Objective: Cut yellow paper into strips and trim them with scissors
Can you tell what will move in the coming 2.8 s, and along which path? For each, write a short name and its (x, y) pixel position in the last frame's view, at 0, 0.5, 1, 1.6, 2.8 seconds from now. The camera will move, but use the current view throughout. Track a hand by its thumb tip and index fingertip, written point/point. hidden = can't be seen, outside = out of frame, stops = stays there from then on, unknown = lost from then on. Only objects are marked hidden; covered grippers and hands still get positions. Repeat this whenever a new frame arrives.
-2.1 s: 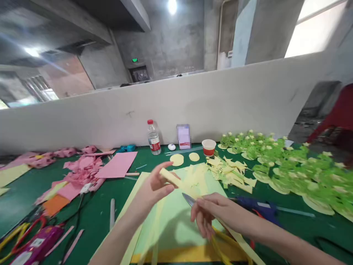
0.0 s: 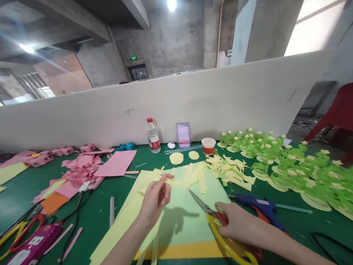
scissors with red and yellow handles: (216, 219) (224, 183) (213, 189) (215, 186) (217, 188)
narrow yellow paper strip: (160, 184) (155, 158) (167, 160) (173, 164) (177, 169)
left hand: (170, 175)/(173, 179) (157, 152)/(162, 152) (163, 156)/(168, 155) (172, 157)/(176, 162) (185, 164)/(188, 169)
right hand: (222, 232)/(216, 222) (221, 202)/(217, 210) (206, 202)/(196, 202) (219, 217)/(199, 210) (224, 214)/(199, 205)

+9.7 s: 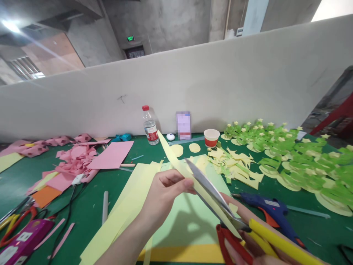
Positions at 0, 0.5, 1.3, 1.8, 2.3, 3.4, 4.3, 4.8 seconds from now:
scissors with red and yellow handles: (236, 228) (219, 213) (218, 217) stops
narrow yellow paper strip: (190, 177) (169, 158) (194, 180) (200, 178) (191, 169) (209, 182) (211, 199) (211, 194)
left hand: (197, 179)/(196, 184) (161, 150)/(161, 153) (193, 178)/(192, 171) (202, 184)/(200, 190) (202, 178)/(196, 191) (213, 196)/(211, 223) (213, 194)/(224, 213) (217, 204)/(233, 220)
right hand: (232, 234)/(209, 193) (224, 223)/(211, 194) (204, 190)/(215, 206) (216, 193)/(226, 208) (211, 207)/(225, 218) (211, 204)/(224, 217) (211, 205)/(221, 222) (212, 203)/(223, 222)

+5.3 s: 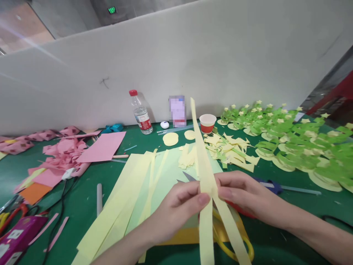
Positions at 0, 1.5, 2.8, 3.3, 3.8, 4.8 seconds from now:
narrow yellow paper strip: (207, 183) (212, 193) (211, 191) (209, 190) (210, 191) (210, 192)
left hand: (212, 193)/(215, 215) (209, 191)/(210, 209) (220, 198)/(216, 203) (212, 197)/(214, 198) (213, 199)/(214, 203) (215, 197)/(222, 205)
right hand: (208, 197)/(223, 214) (205, 197)/(221, 214) (206, 189)/(229, 203) (207, 196)/(221, 204) (207, 197)/(225, 206) (206, 200)/(226, 207)

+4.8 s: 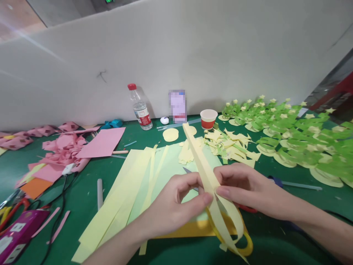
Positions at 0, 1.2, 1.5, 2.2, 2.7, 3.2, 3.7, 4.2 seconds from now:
narrow yellow paper strip: (211, 188) (210, 191) (211, 193) (212, 199) (211, 199) (212, 205) (210, 208) (213, 210)
left hand: (216, 193)/(223, 201) (220, 193)/(214, 215) (213, 186)/(205, 211) (208, 184)/(206, 202) (218, 194)/(219, 212) (216, 191)/(216, 210) (212, 189)/(208, 212) (213, 190)/(203, 216)
right hand: (207, 195)/(227, 202) (213, 186)/(227, 201) (207, 187)/(225, 201) (206, 195)/(214, 207) (212, 190)/(225, 203) (209, 203)/(221, 214) (210, 188)/(227, 201) (208, 193)/(234, 204)

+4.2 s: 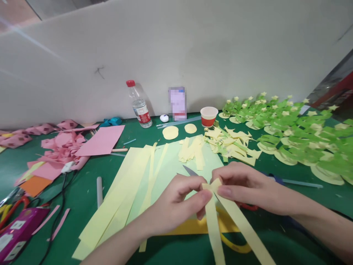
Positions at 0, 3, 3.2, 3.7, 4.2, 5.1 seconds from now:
narrow yellow paper strip: (213, 210) (162, 180) stops
wide yellow paper strip: (125, 194) (141, 212) (173, 234) (203, 210) hidden hidden
left hand: (213, 189)/(203, 215) (155, 190)/(162, 182) (181, 218)/(187, 196) (210, 193)/(220, 180) (176, 252)/(205, 208) (217, 174)/(245, 188)
right hand: (209, 192)/(234, 203) (183, 173)/(181, 169) (187, 164)/(186, 168) (202, 174)/(204, 177) (244, 116)/(244, 120) (218, 160)/(222, 167)

